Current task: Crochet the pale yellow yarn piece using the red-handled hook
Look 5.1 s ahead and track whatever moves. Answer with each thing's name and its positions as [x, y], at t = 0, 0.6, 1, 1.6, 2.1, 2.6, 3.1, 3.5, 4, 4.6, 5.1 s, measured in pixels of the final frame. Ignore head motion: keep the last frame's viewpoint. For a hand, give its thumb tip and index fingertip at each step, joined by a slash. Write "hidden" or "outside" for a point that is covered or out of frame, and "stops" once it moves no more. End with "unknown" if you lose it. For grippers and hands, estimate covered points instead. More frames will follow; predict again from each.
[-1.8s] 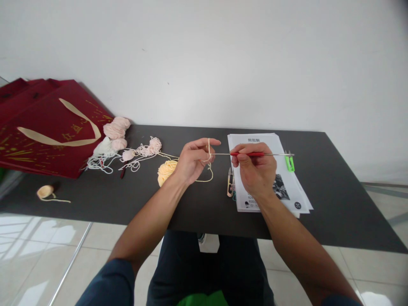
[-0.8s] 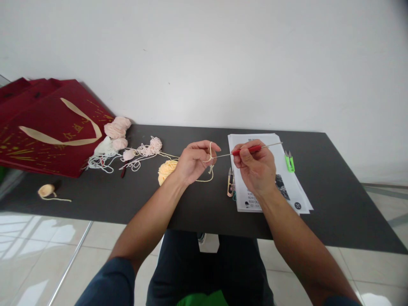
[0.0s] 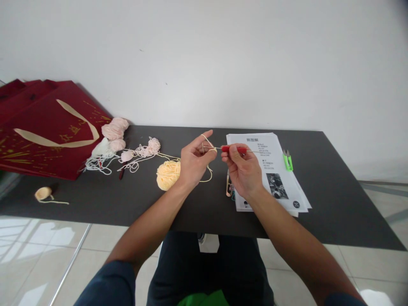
red-handled crochet hook: [235, 149] [243, 150] [246, 153] [234, 168] [231, 164] [245, 154] [248, 148] [247, 147] [237, 148] [235, 150] [231, 163]
left hand: [218, 151]/[213, 131] [215, 150]/[210, 131] [213, 150]/[209, 133] [210, 145]/[203, 134] [211, 144]/[207, 131] [218, 150]/[212, 135] [216, 154]/[216, 140] [218, 153]/[216, 143] [218, 149]/[214, 145] [220, 150]/[216, 138] [215, 143]/[208, 131]
right hand: [231, 145]/[231, 147] [236, 147]/[240, 148] [235, 150]/[240, 151] [223, 165]/[219, 162] [219, 163]/[217, 157] [232, 151]/[235, 151] [238, 147]/[242, 148] [239, 145]/[244, 147] [234, 143]/[233, 146] [231, 145]/[232, 147] [221, 160]/[220, 152]

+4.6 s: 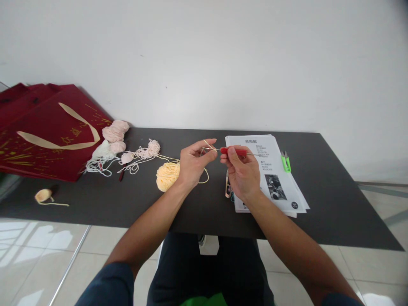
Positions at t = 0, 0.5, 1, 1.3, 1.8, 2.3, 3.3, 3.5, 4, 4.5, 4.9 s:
red-handled crochet hook: [234, 151] [230, 165] [244, 150] [247, 150] [245, 153] [244, 151] [238, 151] [243, 151] [245, 154] [243, 159] [233, 167]
pale yellow crochet piece: [212, 150] [211, 148] [211, 151] [209, 151] [208, 158] [205, 162] [211, 151] [210, 151] [209, 150] [208, 149] [206, 146]
left hand: [219, 152]/[215, 140] [214, 145]/[207, 133] [216, 151]/[212, 134] [214, 152]/[212, 135] [210, 157]/[216, 142] [208, 159]/[215, 149] [216, 151]/[212, 136] [215, 151]/[211, 136] [214, 149]/[210, 137] [213, 148]/[207, 137] [209, 146]/[202, 139]
right hand: [229, 147]/[230, 149] [220, 162]/[219, 154] [236, 149]/[242, 147] [237, 150]/[245, 149] [238, 152]/[243, 151] [238, 151]/[243, 150] [233, 148]/[237, 149] [236, 149]/[241, 150] [236, 152]/[243, 152] [233, 155]/[239, 154] [223, 164]/[223, 160]

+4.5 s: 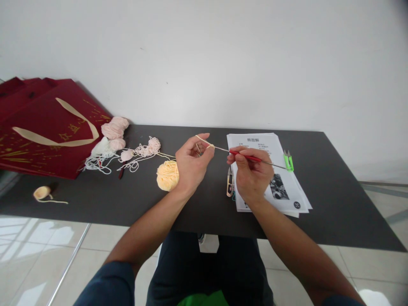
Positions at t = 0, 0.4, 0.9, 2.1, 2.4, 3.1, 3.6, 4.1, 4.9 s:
red-handled crochet hook: [247, 157] [236, 165] [233, 162] [252, 150] [252, 150] [240, 148] [240, 148] [232, 168] [245, 149]
pale yellow crochet piece: [210, 147] [208, 144] [209, 142] [214, 156] [213, 156] [211, 148] [213, 148] [213, 144] [213, 150]
left hand: [215, 145]/[209, 135] [211, 144]/[203, 136] [212, 143]/[208, 131] [218, 155]/[219, 140] [217, 155]/[218, 143] [218, 149]/[217, 145] [220, 149]/[214, 133] [216, 144]/[210, 129] [219, 151]/[216, 133]
right hand: [236, 154]/[242, 153] [225, 162]/[226, 159] [222, 163]/[223, 158] [241, 148]/[247, 149] [242, 148]/[248, 149] [236, 143]/[235, 145] [235, 144]/[236, 145] [220, 166]/[221, 158] [239, 149]/[242, 146]

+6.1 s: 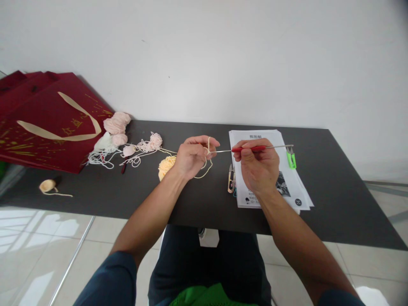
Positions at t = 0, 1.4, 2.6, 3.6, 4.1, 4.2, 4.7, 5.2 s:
red-handled crochet hook: [249, 149] [238, 146] [249, 151] [247, 149] [245, 155] [243, 158] [233, 167] [238, 151]
pale yellow crochet piece: [209, 154] [214, 146] [212, 144] [212, 143] [212, 143] [212, 142] [210, 140] [209, 139]
left hand: [208, 153]/[219, 144] [219, 148]/[220, 134] [214, 142]/[212, 133] [213, 142]/[209, 134] [214, 142]/[210, 136] [213, 142]/[210, 136] [211, 139]/[206, 134] [211, 137]/[206, 133]
right hand: [243, 148]/[246, 147] [235, 142]/[235, 144] [239, 149]/[244, 148] [241, 146]/[242, 145] [236, 151]/[238, 151] [234, 155]/[235, 153] [224, 164]/[221, 158] [229, 149]/[229, 144]

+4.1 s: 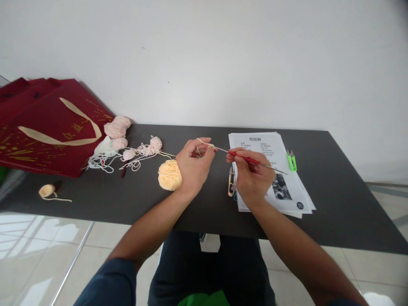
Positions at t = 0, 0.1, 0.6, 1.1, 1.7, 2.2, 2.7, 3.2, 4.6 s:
red-handled crochet hook: [245, 158] [242, 161] [233, 171] [237, 155] [235, 156] [249, 152] [253, 149] [254, 150] [253, 154]
pale yellow crochet piece: [211, 146] [211, 146] [209, 143] [208, 143] [210, 142] [217, 152] [217, 153] [215, 159] [210, 163]
left hand: [213, 146]/[210, 140] [213, 145]/[209, 140] [210, 142]/[205, 138] [210, 141]/[205, 137] [214, 143]/[209, 131] [221, 149]/[216, 135] [215, 154]/[221, 142] [218, 158]/[222, 148] [213, 163]/[220, 156]
right hand: [236, 155]/[238, 154] [234, 158]/[234, 157] [224, 168]/[220, 161] [228, 152]/[228, 147] [226, 156]/[228, 150] [237, 151]/[240, 150] [243, 147]/[247, 148] [244, 149]/[250, 149] [242, 156]/[248, 155]

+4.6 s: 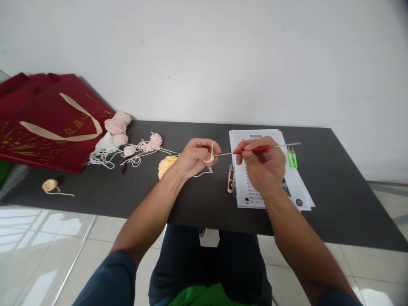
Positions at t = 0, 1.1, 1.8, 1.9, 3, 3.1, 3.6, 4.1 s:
red-handled crochet hook: [252, 150] [243, 143] [235, 135] [233, 137] [233, 142] [236, 142] [245, 140] [245, 142]
pale yellow crochet piece: [209, 159] [214, 143] [214, 136] [213, 138] [210, 139] [211, 141] [209, 142] [207, 148]
left hand: [213, 159]/[219, 152] [221, 143]/[219, 139] [222, 138]/[217, 125] [220, 138]/[214, 126] [214, 139]/[210, 126] [216, 141]/[211, 126] [214, 141]/[209, 125] [211, 147]/[213, 129]
right hand: [241, 152]/[247, 151] [239, 137]/[240, 141] [229, 130]/[231, 132] [229, 132]/[229, 133] [227, 142]/[227, 139] [229, 140]/[229, 139] [237, 139]/[239, 139] [237, 140]/[240, 141]

